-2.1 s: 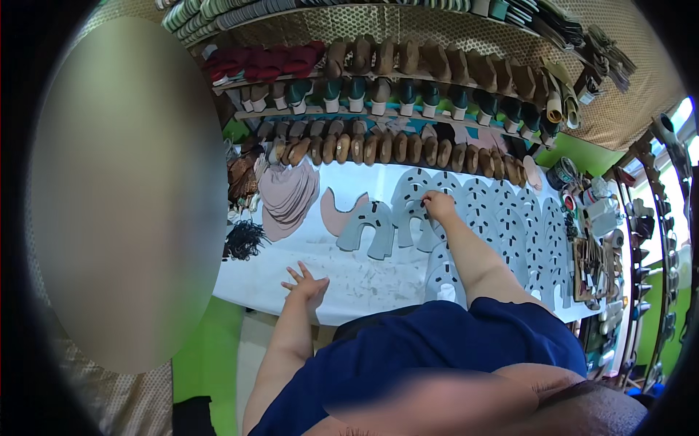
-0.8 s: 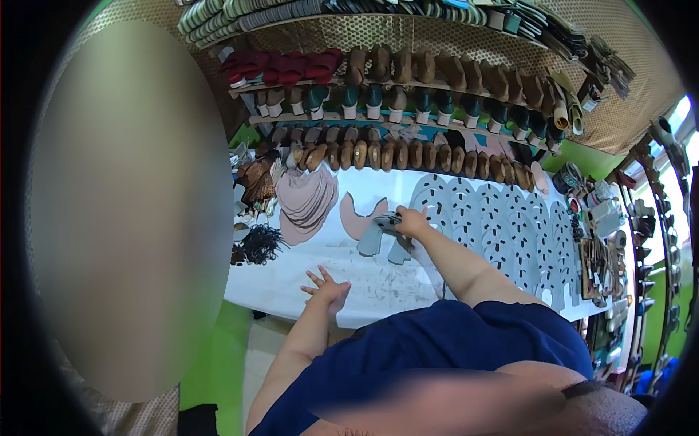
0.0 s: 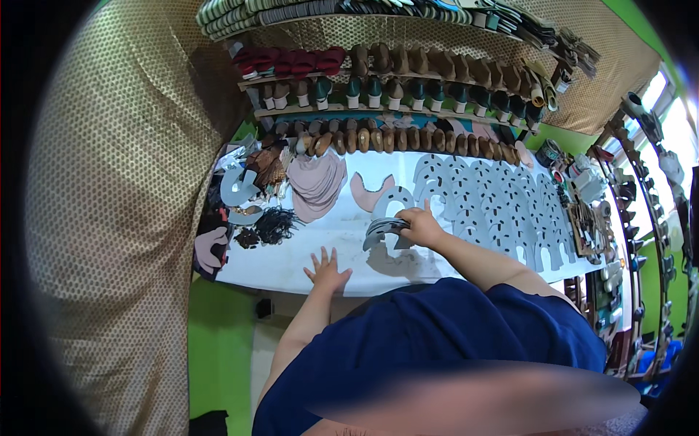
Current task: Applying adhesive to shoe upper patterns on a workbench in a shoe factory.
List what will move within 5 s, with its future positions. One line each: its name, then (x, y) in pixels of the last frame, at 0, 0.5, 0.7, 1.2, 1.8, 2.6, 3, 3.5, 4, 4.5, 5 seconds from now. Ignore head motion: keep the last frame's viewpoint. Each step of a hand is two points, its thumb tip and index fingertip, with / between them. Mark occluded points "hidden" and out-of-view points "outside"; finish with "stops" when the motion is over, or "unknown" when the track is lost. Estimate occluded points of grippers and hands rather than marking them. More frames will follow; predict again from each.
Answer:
grey U-shaped shoe upper: (396, 195) (396, 195) (399, 196) (393, 199) (426, 210) (434, 199) stops
grey U-shaped shoe upper: hidden hidden (351, 230) (351, 230) (351, 230) (351, 230) (351, 230) (348, 232) (390, 231) (451, 232) (437, 210)
stack of grey shoe uppers: (389, 228) (352, 234) stops
left hand: (353, 275)/(334, 249) (329, 286)/(299, 254) (328, 289)/(300, 255) unknown
right hand: (402, 231)/(398, 221) (358, 236)/(358, 223) (375, 218)/(377, 207) (402, 202)/(401, 187) (432, 215)/(431, 211) (441, 202)/(441, 200) (387, 217)/(387, 210) (356, 232)/(353, 225) (398, 231)/(395, 227) (459, 232)/(455, 226) (442, 218)/(442, 215)

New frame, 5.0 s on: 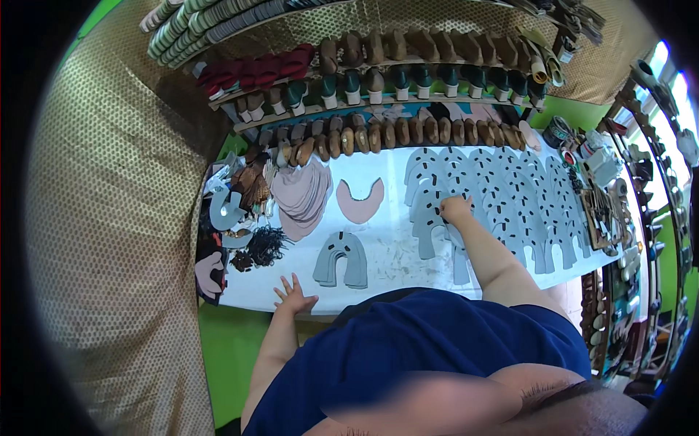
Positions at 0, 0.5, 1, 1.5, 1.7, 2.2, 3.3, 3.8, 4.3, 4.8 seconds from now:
grey U-shaped shoe upper: (341, 243) (341, 243) (341, 247) (386, 255) (424, 277) (441, 233) (440, 218) (440, 218) hidden hidden
grey U-shaped shoe upper: hidden hidden hidden (346, 241) (346, 241) (346, 241) (344, 246) (346, 243) (384, 246) (445, 260)
right hand: (442, 216)/(442, 213) (385, 232)/(383, 219) (346, 241)/(346, 236) (393, 251)/(392, 248) (432, 272)/(431, 267) (448, 235)/(450, 229) (350, 243)/(350, 232) (351, 242)/(351, 233) (395, 245)/(392, 239) (453, 252)/(451, 249)

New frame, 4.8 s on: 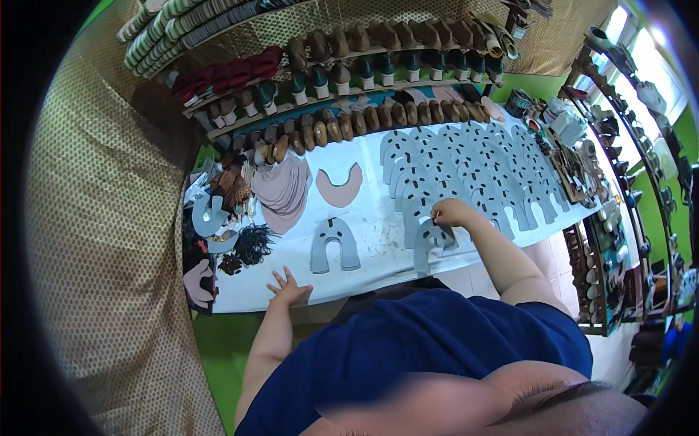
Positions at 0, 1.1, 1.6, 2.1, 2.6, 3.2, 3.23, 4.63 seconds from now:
grey U-shaped shoe upper: (332, 230) (332, 230) (332, 230) (330, 236) (367, 196) (369, 150) (369, 149) (365, 143)
right hand: (438, 222)/(435, 220) (433, 224)/(431, 221) (400, 221)/(402, 216) (334, 233)/(336, 227) (373, 193)/(372, 189) (371, 144)/(373, 140) (371, 144)/(373, 141) (336, 229)/(330, 219)

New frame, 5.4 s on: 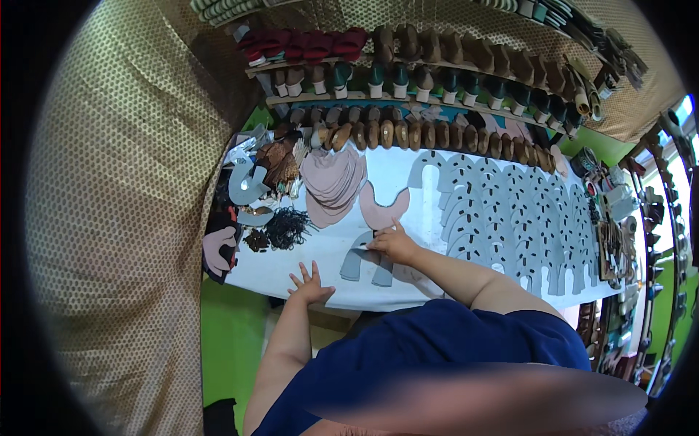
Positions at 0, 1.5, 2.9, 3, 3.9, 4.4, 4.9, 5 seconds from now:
grey U-shaped shoe upper: (370, 243) (369, 247) (374, 243) (371, 242) (393, 236) (432, 207) (430, 174) (429, 175)
right hand: (380, 252)/(369, 247) (372, 244)/(372, 233) (382, 238)/(381, 232) (376, 238)/(377, 233) (406, 233)/(403, 227) (441, 201)/(439, 197) (432, 172)/(432, 171) (431, 173)/(432, 171)

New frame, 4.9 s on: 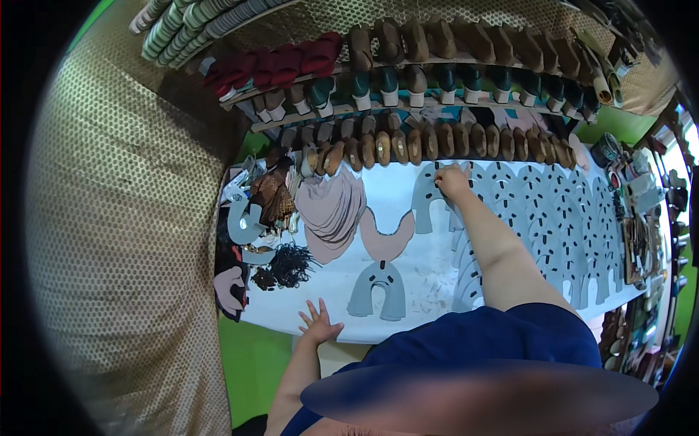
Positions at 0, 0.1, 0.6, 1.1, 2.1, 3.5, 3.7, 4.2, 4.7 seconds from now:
grey U-shaped shoe upper: (380, 274) (380, 274) (379, 272) (395, 253) (436, 207) stops
right hand: (439, 183)/(439, 182) (439, 184)/(439, 182) (388, 264)/(389, 256) (410, 246)/(411, 242) (441, 204)/(443, 201) (386, 266)/(387, 260) (387, 266)/(385, 258) (381, 266)/(379, 257) (384, 267)/(377, 258)

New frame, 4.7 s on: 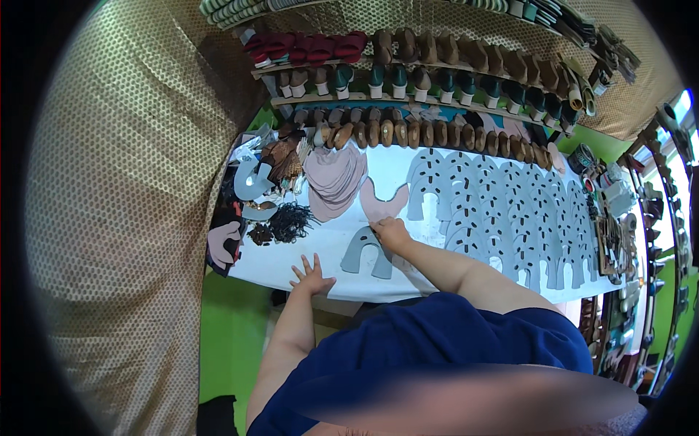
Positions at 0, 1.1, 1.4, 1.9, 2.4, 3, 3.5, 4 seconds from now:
grey U-shaped shoe upper: (369, 238) (417, 231) (429, 206) (429, 198) (425, 200) (425, 200) (425, 200) hidden
grey U-shaped shoe upper: hidden (372, 235) (372, 235) (372, 235) (370, 236) (411, 218) (430, 233) (425, 220)
right hand: (378, 234)/(372, 225) (428, 230)/(426, 226) (433, 200)/(433, 199) (428, 199)/(427, 194) (374, 233)/(372, 227) (426, 221)/(427, 219) (431, 225)/(431, 220) (411, 213)/(411, 206)

